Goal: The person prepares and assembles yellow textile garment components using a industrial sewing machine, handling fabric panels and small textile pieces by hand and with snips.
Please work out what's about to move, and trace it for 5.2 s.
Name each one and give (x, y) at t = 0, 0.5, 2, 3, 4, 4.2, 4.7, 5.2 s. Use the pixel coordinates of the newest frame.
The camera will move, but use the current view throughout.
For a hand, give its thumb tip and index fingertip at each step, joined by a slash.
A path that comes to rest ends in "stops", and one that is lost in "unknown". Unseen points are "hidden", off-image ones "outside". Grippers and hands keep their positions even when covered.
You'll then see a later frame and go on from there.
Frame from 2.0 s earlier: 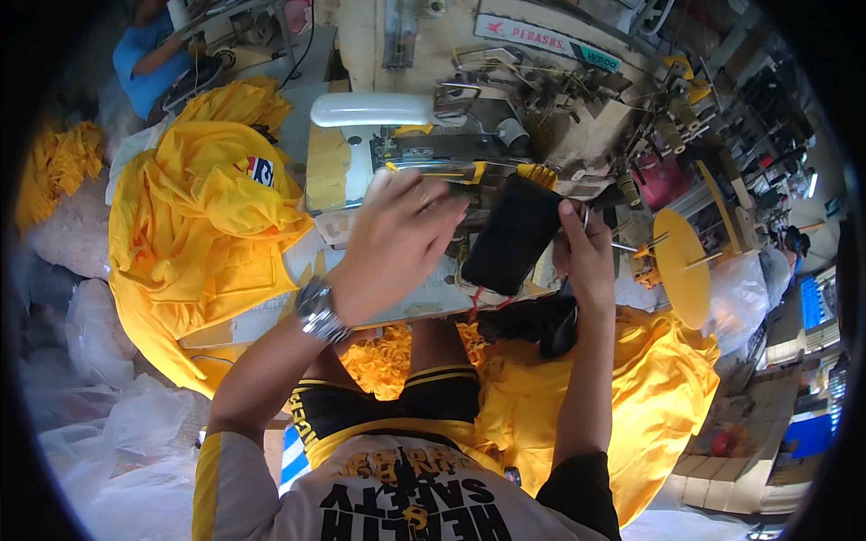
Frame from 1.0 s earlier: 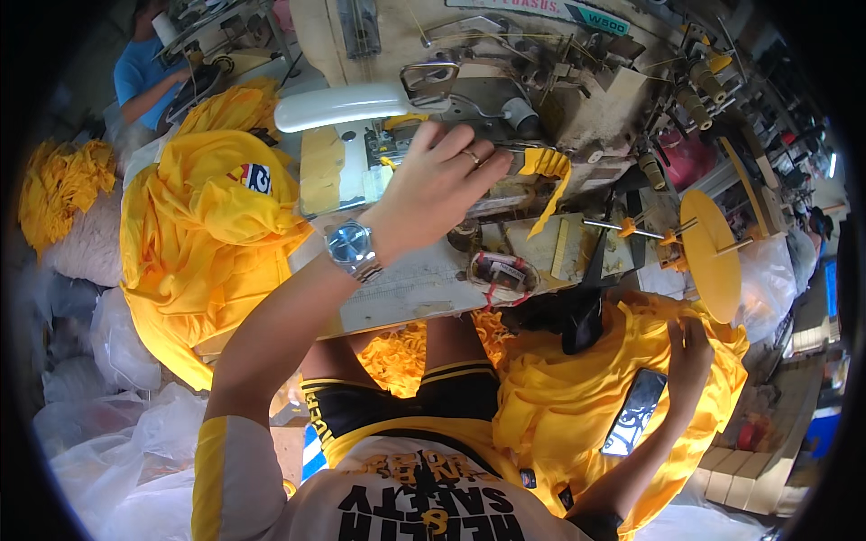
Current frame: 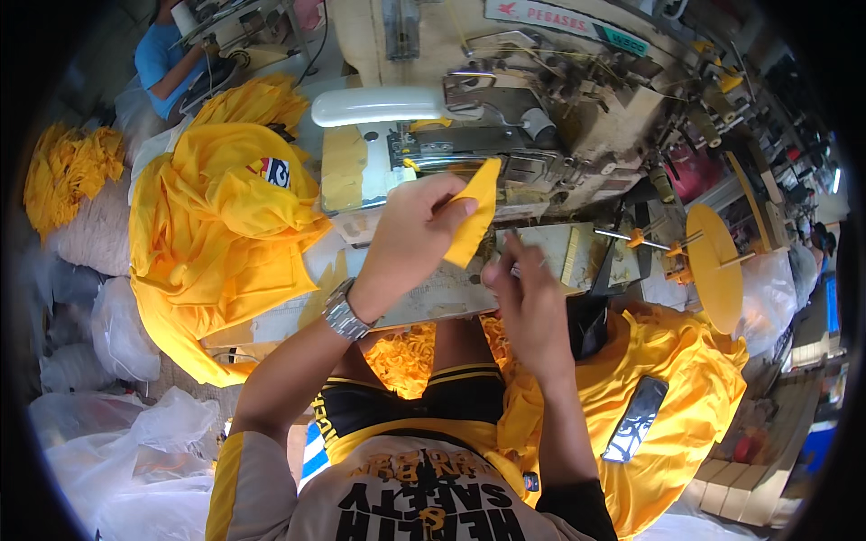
short yellow fabric strip: (474, 212) (473, 291) hidden hidden hidden hidden hidden hidden
small metal thread snips: (514, 266) (502, 165) (407, 291) (317, 421) hidden hidden hidden hidden
clear plastic bag with yellow tape: hidden hidden (313, 371) (290, 388) (283, 394) (277, 388) (281, 390) (291, 382)
roll of yellow binding tape: hidden hidden (313, 385) (298, 403) (299, 429) (291, 422) (290, 424) (289, 414)
left hand: (472, 205)/(466, 200) (471, 269)/(482, 261) (293, 375)/(273, 376) (320, 369)/(315, 352) (316, 358)/(310, 342) (311, 361)/(304, 343) (300, 404)/(291, 381) (289, 396)/(279, 380)
right hand: (484, 278)/(498, 252) (491, 188)/(503, 182) (393, 286)/(391, 275) (313, 419)/(304, 409) (320, 448)/(307, 445) (311, 441)/(302, 434) (280, 377)/(283, 373) (295, 361)/(300, 355)

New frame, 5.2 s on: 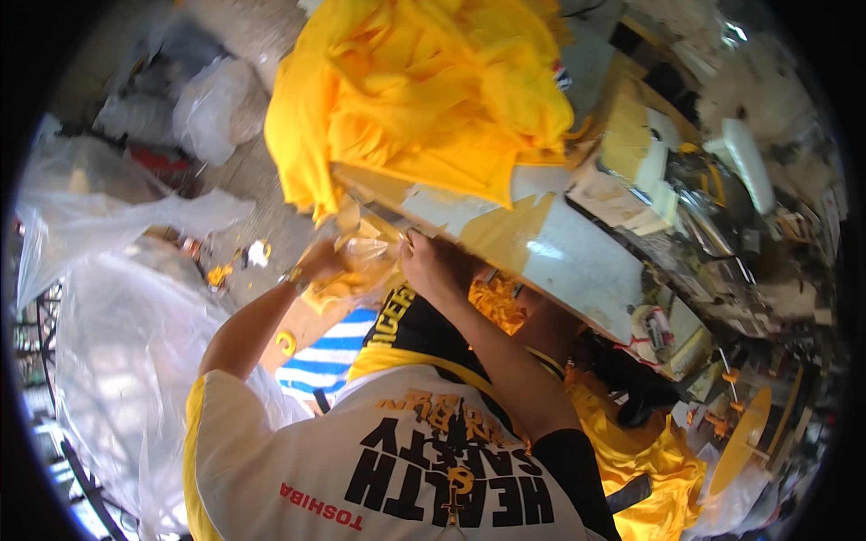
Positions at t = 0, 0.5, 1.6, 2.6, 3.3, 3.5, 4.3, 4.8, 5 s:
small metal thread snips: hidden hidden (703, 462) (755, 482) (751, 433) (734, 471) (761, 448) (751, 461) (752, 462)
roll of yellow binding tape: (336, 285) (327, 231) (734, 450) (799, 453) (783, 461) (774, 464) (760, 436) (759, 447) (760, 447)
left hand: (348, 269)/(347, 248) (321, 247)/(310, 218) (703, 414)/(720, 419) (790, 450)/(810, 423) (771, 444)/(793, 436) (762, 445)/(776, 456) (741, 434)/(752, 445) (807, 436)/(800, 439) (798, 449)/(796, 441)
right hand: (393, 246)/(399, 244) (400, 241)/(417, 244) (683, 444)/(723, 421) (756, 469)/(764, 470) (746, 427)/(752, 432) (738, 460)/(744, 457) (760, 439)/(760, 440) (752, 448)/(756, 449) (750, 458)/(756, 454)

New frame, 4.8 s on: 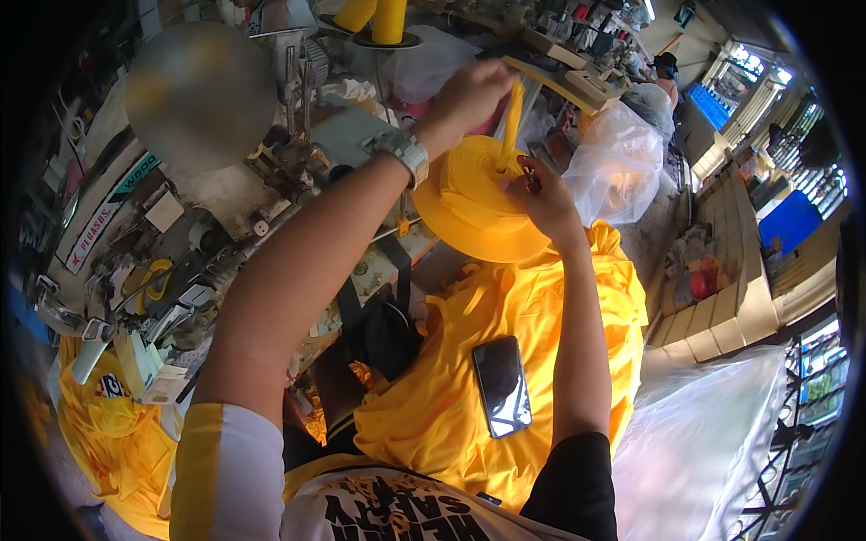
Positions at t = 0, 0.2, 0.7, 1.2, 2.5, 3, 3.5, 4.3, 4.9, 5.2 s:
small metal thread snips: (530, 177) (532, 175) hidden hidden hidden hidden (433, 165) (368, 215) (244, 231) (252, 230)
roll of yellow binding tape: (487, 183) (487, 180) (486, 193) (466, 188) (448, 197) (418, 214) (450, 206) (383, 229) (250, 284) (247, 287)
left hand: (508, 78)/(509, 93) (524, 94)/(512, 100) (492, 145)/(499, 139) (318, 430)/(327, 412) (452, 209)/(447, 209) (414, 208)/(413, 196) (327, 200)/(336, 185) (285, 268)/(289, 259) (199, 285)/(192, 279) (194, 282)/(186, 278)
right hand: (505, 181)/(519, 165) (520, 183)/(525, 167) (504, 148)/(506, 129) (624, 282)/(585, 246) (578, 309)/(593, 272) (478, 267)/(485, 217) (416, 176)/(417, 161) (362, 226)/(352, 200) (235, 234)/(235, 226) (240, 233)/(236, 224)

